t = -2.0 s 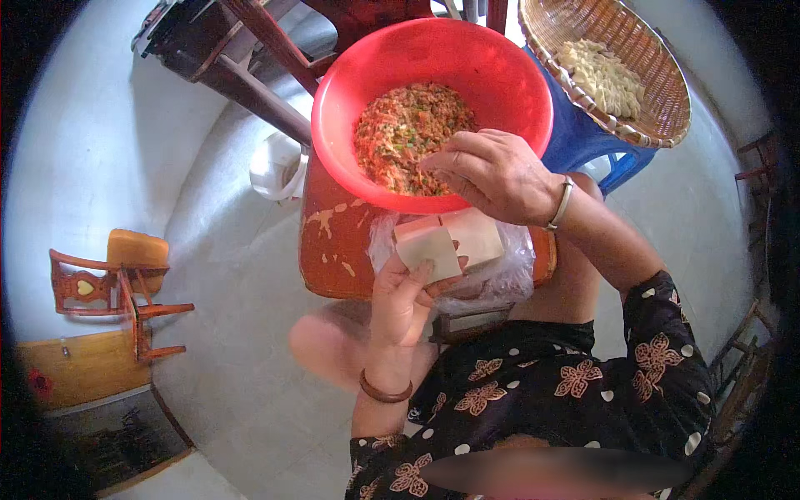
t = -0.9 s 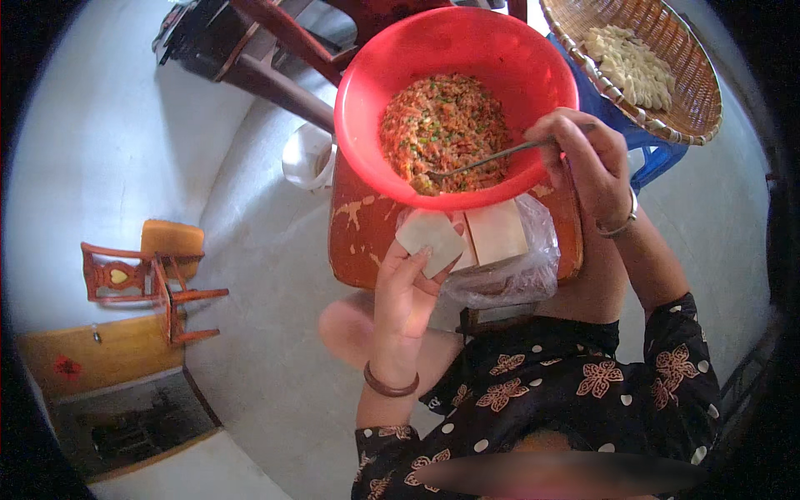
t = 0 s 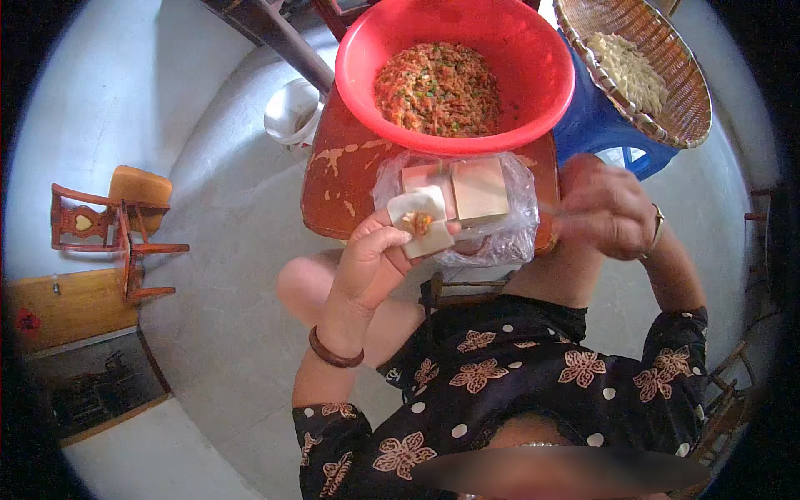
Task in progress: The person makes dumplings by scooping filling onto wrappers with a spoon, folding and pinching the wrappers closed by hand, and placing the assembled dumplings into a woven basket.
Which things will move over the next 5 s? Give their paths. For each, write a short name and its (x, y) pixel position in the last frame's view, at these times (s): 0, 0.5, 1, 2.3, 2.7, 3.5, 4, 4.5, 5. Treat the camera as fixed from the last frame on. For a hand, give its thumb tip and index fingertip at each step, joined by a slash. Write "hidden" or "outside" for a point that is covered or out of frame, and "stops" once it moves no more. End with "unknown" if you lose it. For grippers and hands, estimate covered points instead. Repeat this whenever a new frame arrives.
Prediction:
metal spoon: (556, 212) (495, 136) (489, 142) stops
square dumpling wrapper: (420, 222) (444, 221) (468, 224) (494, 236) (486, 238) (558, 198) (637, 118) hidden hidden
left hand: (406, 239)/(432, 196) (415, 213)/(442, 191) (461, 233)/(483, 213) (467, 244)/(475, 236) (476, 235)/(476, 231) (449, 223)/(476, 214) (435, 238)/(458, 230) (427, 252)/(445, 244) (385, 241)/(381, 228)
right hand: (570, 240)/(552, 222) (500, 155)/(491, 122) (496, 249)/(480, 237) (494, 247)/(490, 240) (493, 245)/(491, 233) (563, 198)/(567, 194) (641, 114)/(645, 119) (628, 95)/(630, 95) (445, 236)/(443, 220)

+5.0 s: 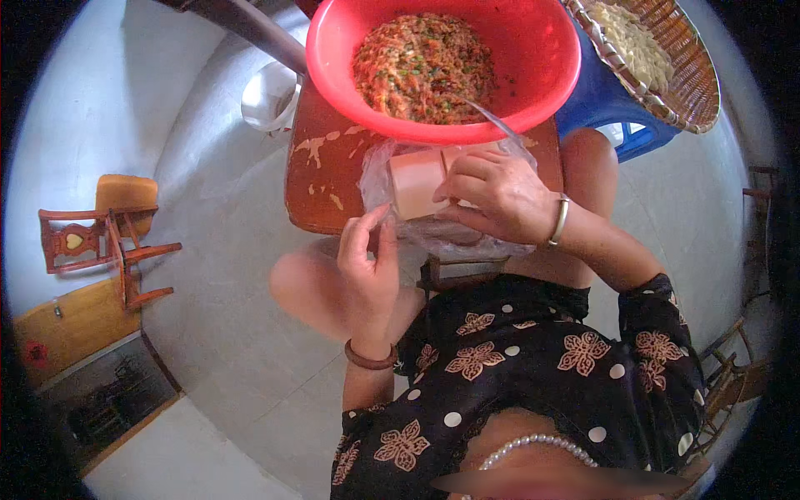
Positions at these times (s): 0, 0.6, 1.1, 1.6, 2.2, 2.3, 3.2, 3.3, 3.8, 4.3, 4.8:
metal spoon: (491, 119) (491, 119) (491, 119) (471, 74) hidden hidden (477, 67) (473, 99) (482, 213) (495, 233) (524, 113)
square dumpling wrapper: (418, 182) (413, 181) (400, 208) (457, 220) (421, 194) (421, 190) (407, 174) (400, 176) (427, 205) (424, 237) (425, 223)
left hand: (387, 224)/(382, 210) (395, 213)/(388, 196) (404, 208)/(401, 198) (440, 229)/(452, 209) (409, 216)/(416, 186) (408, 212)/(416, 183) (382, 175)/(397, 151) (386, 178)/(394, 150) (419, 218)/(430, 172) (411, 248)/(423, 200) (412, 234)/(422, 185)
right hand: (453, 215)/(450, 198) (446, 192)/(454, 180) (506, 194)/(528, 177) (497, 111)/(484, 85) (452, 131)/(437, 109) (453, 130)/(439, 109) (556, 63)/(522, 71) (580, 95)/(543, 99) (557, 248)/(536, 235) (569, 257)/(548, 254) (561, 140)/(544, 119)

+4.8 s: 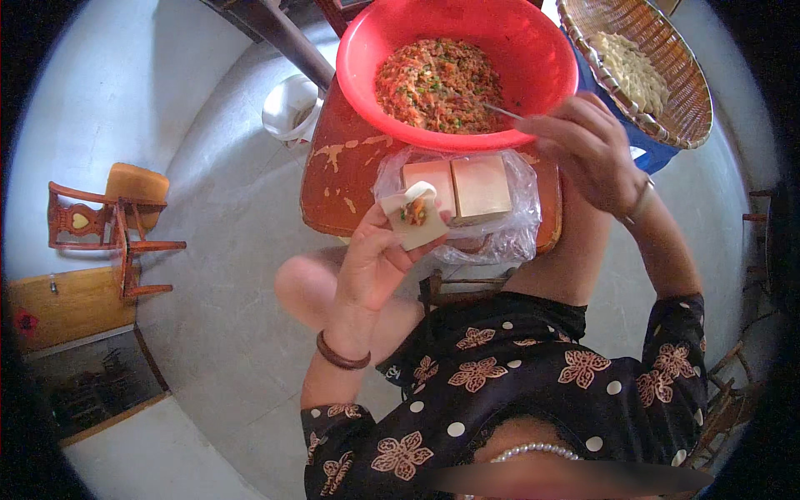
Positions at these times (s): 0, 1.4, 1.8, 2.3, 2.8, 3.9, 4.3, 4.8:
square dumpling wrapper: (415, 216) (474, 231) (461, 237) (470, 235) (476, 228) (473, 226) (492, 219) (629, 112)
left hand: (403, 232)/(416, 190) (482, 253)/(476, 214) (460, 242)/(464, 229) (469, 238)/(454, 199) (467, 222)/(469, 217) (464, 231)/(474, 232) (466, 215)/(470, 187) (431, 223)/(439, 200)
right hand: (541, 140)/(525, 122) (487, 234)/(488, 215) (485, 244)/(488, 232) (484, 247)/(482, 236) (483, 243)/(492, 233) (487, 246)/(487, 217) (513, 227)/(515, 213) (633, 100)/(638, 103)

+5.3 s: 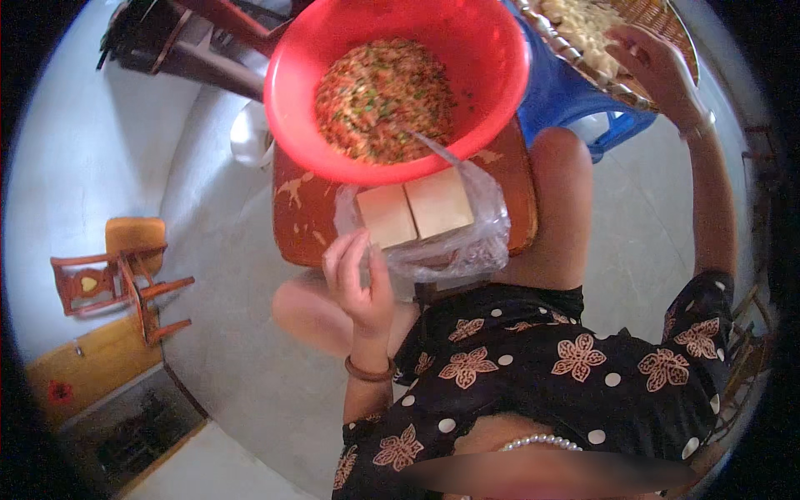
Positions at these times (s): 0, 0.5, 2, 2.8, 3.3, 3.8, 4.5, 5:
metal spoon: (431, 146) (431, 146) (431, 146) (426, 126) (366, 104) (391, 134) (402, 108) (418, 94)
square dumpling wrapper: (386, 215) (386, 215) (374, 195) (365, 227) (389, 216) (378, 213) (374, 209) (367, 206)
left hand: (373, 250)/(365, 232) (392, 228)/(388, 213) (384, 221)/(379, 201) (339, 218)/(351, 204) (371, 222)/(383, 204) (362, 222)/(369, 200) (343, 208)/(360, 186) (338, 210)/(356, 184)
right hand: (612, 54)/(609, 44) (485, 236)/(483, 228) (403, 201)/(415, 192) (450, 149)/(439, 123) (409, 130)/(386, 110) (429, 157)/(415, 139) (434, 98)/(425, 100) (478, 46)/(458, 68)

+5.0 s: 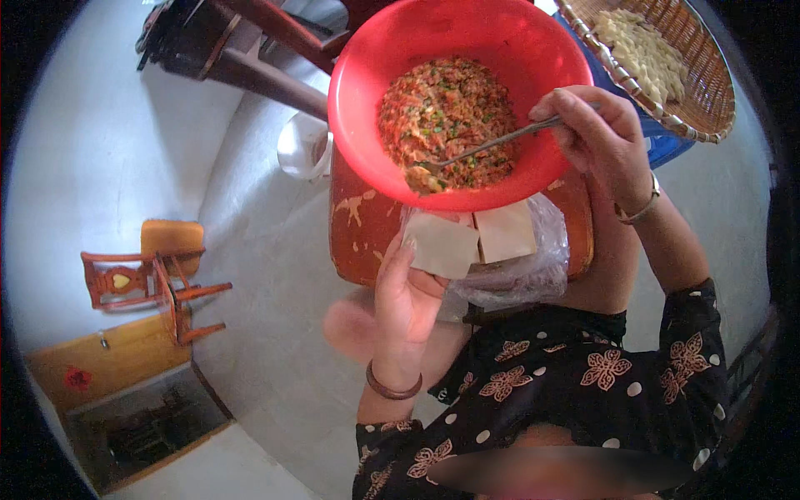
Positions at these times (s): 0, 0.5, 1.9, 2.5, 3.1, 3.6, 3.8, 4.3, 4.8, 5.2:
metal spoon: (500, 140) (507, 213) (502, 246) (496, 181) (508, 185) stops
square dumpling wrapper: (441, 245) (450, 256) (440, 245) (460, 259) (492, 270) (492, 268) (497, 270) (499, 272) (494, 278) (508, 270)
left hand: (408, 241)/(423, 212) (412, 254)/(430, 221) (421, 248)/(422, 220) (440, 264)/(443, 227) (474, 272)/(478, 248) (495, 279)/(492, 252) (507, 283)/(495, 253) (495, 275)/(494, 257) (493, 277)/(489, 266) (498, 283)/(493, 265)
right hand: (562, 96)/(537, 113) (570, 181)/(551, 188) (571, 258)/(558, 254) (505, 199)/(494, 174) (511, 268)/(499, 242) (507, 271)/(503, 246) (509, 265)/(508, 247) (510, 279)/(512, 264) (510, 290)/(514, 274) (516, 275)/(516, 262)

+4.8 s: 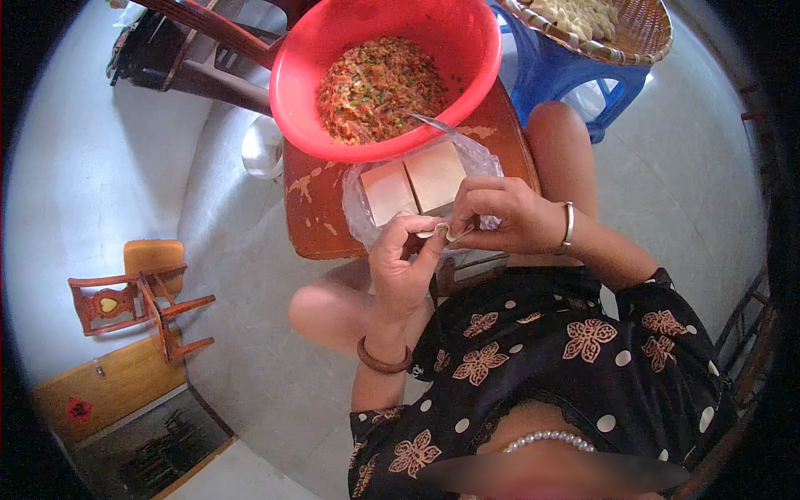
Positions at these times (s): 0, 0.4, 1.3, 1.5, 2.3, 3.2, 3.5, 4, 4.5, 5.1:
square dumpling wrapper: (441, 232) (453, 219) (458, 205) (460, 206) (458, 209) (595, 51) hidden hidden hidden hidden
square dumpling wrapper: (388, 191) (388, 191) (388, 191) (388, 191) (388, 191) (388, 191) (388, 191) (388, 191) (388, 191) (365, 178)
left hand: (442, 233)/(436, 223) (445, 235)/(436, 216) (462, 227)/(457, 203) (461, 218)/(457, 196) (443, 206)/(467, 193) (451, 245)/(461, 221) (326, 233)/(355, 228) (364, 230)/(379, 225) (369, 231)/(378, 224) (370, 197)/(356, 180)
right hand: (461, 243)/(462, 225) (462, 224)/(462, 212) (464, 214)/(466, 198) (466, 208)/(471, 197) (483, 211)/(472, 192) (595, 41)/(602, 42) (575, 61)/(570, 50) (408, 201)/(407, 187) (400, 194)/(410, 185) (392, 185)/(401, 178)

